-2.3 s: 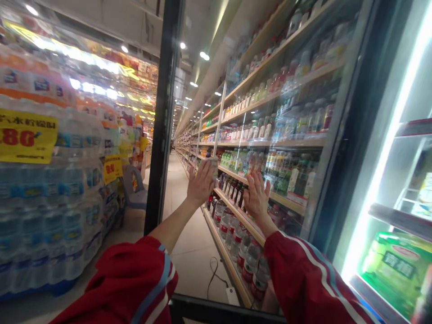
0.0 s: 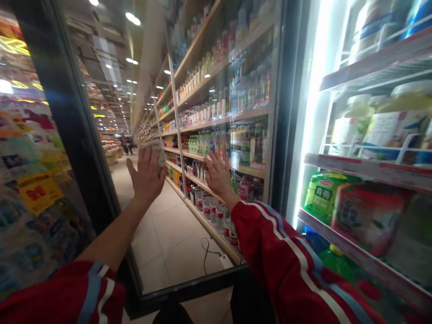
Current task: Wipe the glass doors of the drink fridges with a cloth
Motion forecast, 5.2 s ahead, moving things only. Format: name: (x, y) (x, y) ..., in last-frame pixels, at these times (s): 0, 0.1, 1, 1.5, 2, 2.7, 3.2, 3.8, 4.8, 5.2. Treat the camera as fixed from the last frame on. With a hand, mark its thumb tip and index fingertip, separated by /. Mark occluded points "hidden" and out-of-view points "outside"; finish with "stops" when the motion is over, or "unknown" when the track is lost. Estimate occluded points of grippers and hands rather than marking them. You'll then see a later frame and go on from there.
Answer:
small grey-white cloth: (154, 154) (151, 154) (188, 152) (202, 138) (217, 140) (260, 138) (242, 129) (218, 134) (171, 136) (155, 138)
left hand: (168, 169)/(161, 152) (164, 166)/(154, 149) (170, 150)/(162, 130) (173, 146)/(167, 126) (173, 146)/(167, 126) (172, 146)/(166, 125) (172, 148)/(166, 130) (170, 151)/(167, 133) (140, 165)/(125, 143) (126, 172)/(107, 150)
right hand: (208, 171)/(203, 159) (208, 172)/(203, 159) (184, 163)/(183, 150) (194, 148)/(196, 135) (211, 152)/(210, 138) (251, 148)/(252, 135) (235, 139)/(235, 124) (212, 145)/(211, 130) (168, 154)/(160, 139) (152, 155)/(144, 139)

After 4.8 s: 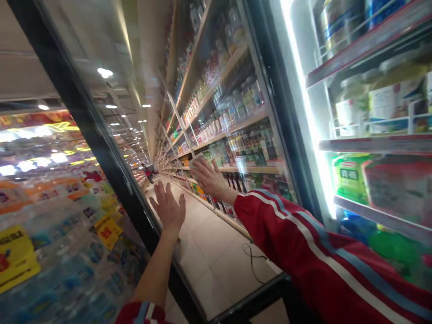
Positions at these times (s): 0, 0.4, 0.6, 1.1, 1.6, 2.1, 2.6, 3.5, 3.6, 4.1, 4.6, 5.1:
small grey-white cloth: (198, 165) (187, 170) (187, 165) (172, 174) (152, 181) (181, 172) (207, 166) (240, 158) (238, 159) (266, 149) (248, 149) (232, 147)
left hand: (182, 194)/(169, 181) (175, 202)/(160, 190) (173, 206)/(158, 193) (170, 204)/(156, 190) (156, 205)/(143, 191) (179, 192)/(169, 178) (199, 185)/(191, 171) (228, 176)/(223, 163) (229, 176)/(227, 162) (233, 175)/(231, 161) (257, 164)/(255, 150) (244, 158)/(241, 147)
right hand: (199, 179)/(191, 170) (188, 183)/(180, 173) (187, 181)/(179, 171) (175, 188)/(166, 180) (158, 197)/(147, 192) (183, 187)/(175, 179) (206, 179)/(199, 170) (238, 167)/(233, 157) (236, 171)/(230, 162) (260, 155)/(259, 143) (256, 152)/(252, 136) (260, 154)/(258, 140)

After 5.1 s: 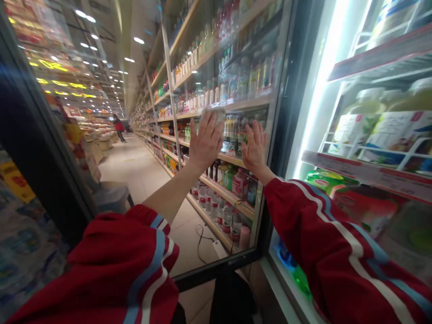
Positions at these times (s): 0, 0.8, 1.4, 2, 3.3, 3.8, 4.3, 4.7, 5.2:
small grey-white cloth: (213, 121) (134, 124) (112, 126) (120, 119) (159, 127) (161, 131) (199, 130) (234, 133) (241, 135)
left hand: (223, 140)/(224, 125) (158, 148)/(151, 130) (127, 145)/(121, 126) (141, 137)/(134, 115) (171, 144)/(164, 120) (152, 153)/(141, 128) (160, 151)/(151, 131) (159, 151)/(150, 129) (184, 154)/(181, 135)
right hand: (243, 142)/(245, 126) (186, 151)/(183, 134) (188, 152)/(182, 136) (184, 153)/(182, 134) (184, 150)/(180, 132) (156, 148)/(159, 134) (192, 145)/(193, 128) (226, 141)/(228, 125) (236, 145)/(236, 129)

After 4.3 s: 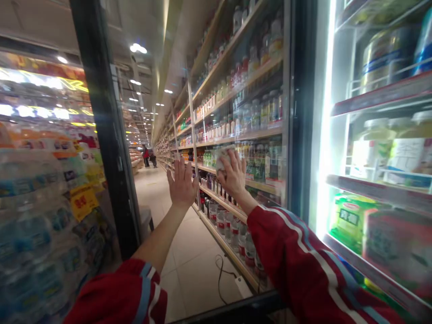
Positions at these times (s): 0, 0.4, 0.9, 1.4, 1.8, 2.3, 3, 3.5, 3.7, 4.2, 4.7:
small grey-white cloth: (226, 159) (255, 160) (261, 161) (273, 167) (262, 180) (252, 179) (218, 189) (207, 190) (213, 187) (196, 196) (182, 204)
left hand: (196, 177)/(191, 162) (195, 177)/(190, 161) (214, 179)/(213, 164) (231, 184)/(233, 170) (232, 187)/(233, 173) (221, 196)/(221, 182) (199, 207)/(197, 190) (190, 213)/(185, 196) (185, 214)/(178, 196) (176, 217)/(169, 201) (169, 221)/(160, 204)
right hand: (221, 171)/(221, 158) (249, 167)/(249, 154) (257, 170)/(256, 157) (269, 176)/(270, 162) (256, 190)/(256, 176) (247, 189)/(246, 177) (214, 202)/(210, 190) (203, 203)/(201, 190) (210, 198)/(207, 187) (195, 211)/(189, 200) (184, 219)/(177, 208)

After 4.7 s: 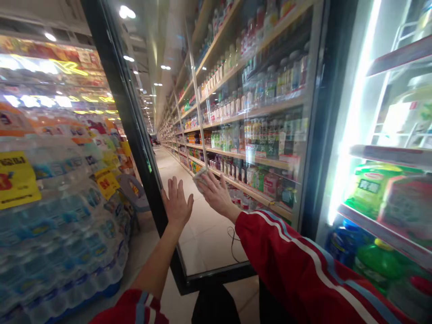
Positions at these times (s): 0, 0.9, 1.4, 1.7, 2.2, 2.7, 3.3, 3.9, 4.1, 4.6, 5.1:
small grey-white cloth: (202, 179) (176, 166) (172, 179) (178, 191) (198, 184) (215, 178) (234, 177) (244, 177) (262, 171) (265, 174) (273, 175)
left hand: (191, 193)/(182, 179) (172, 207)/(161, 193) (171, 212)/(161, 197) (177, 212)/(169, 196) (192, 207)/(186, 191) (205, 201)/(201, 186) (226, 199)/(224, 182) (235, 198)/(234, 182) (236, 199)/(235, 183) (243, 199)/(242, 183) (253, 197)/(253, 183)
right hand: (204, 192)/(197, 183) (179, 180)/(170, 169) (178, 194)/(168, 185) (187, 202)/(174, 196) (201, 194)/(192, 186) (216, 190)/(209, 181) (234, 188)/(230, 178) (243, 188)/(239, 177) (258, 182)/(256, 171) (262, 185)/(259, 173) (269, 186)/(265, 174)

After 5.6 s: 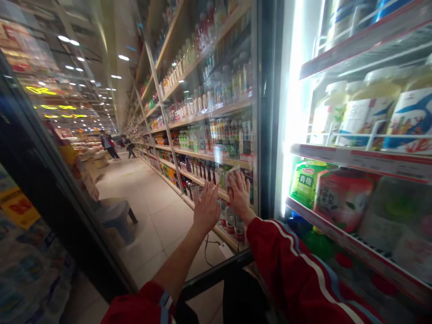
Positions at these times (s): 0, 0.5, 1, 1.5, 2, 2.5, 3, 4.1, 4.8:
small grey-white cloth: (234, 178) (242, 178) (241, 177) (242, 166) (248, 165) (230, 167) (211, 169) (168, 185) (121, 192)
left hand: (217, 204)/(217, 187) (227, 202)/(227, 187) (226, 197)/(226, 181) (217, 189)/(216, 173) (212, 186)/(209, 170) (198, 191)/(196, 176) (180, 201)/(175, 185) (170, 200)/(172, 184) (146, 200)/(132, 185)
right hand: (231, 189)/(227, 177) (239, 188)/(238, 175) (238, 186)/(237, 173) (237, 176)/(236, 162) (242, 171)/(245, 157) (224, 177)/(225, 163) (207, 181)/(206, 167) (173, 202)/(169, 186) (193, 192)/(190, 176)

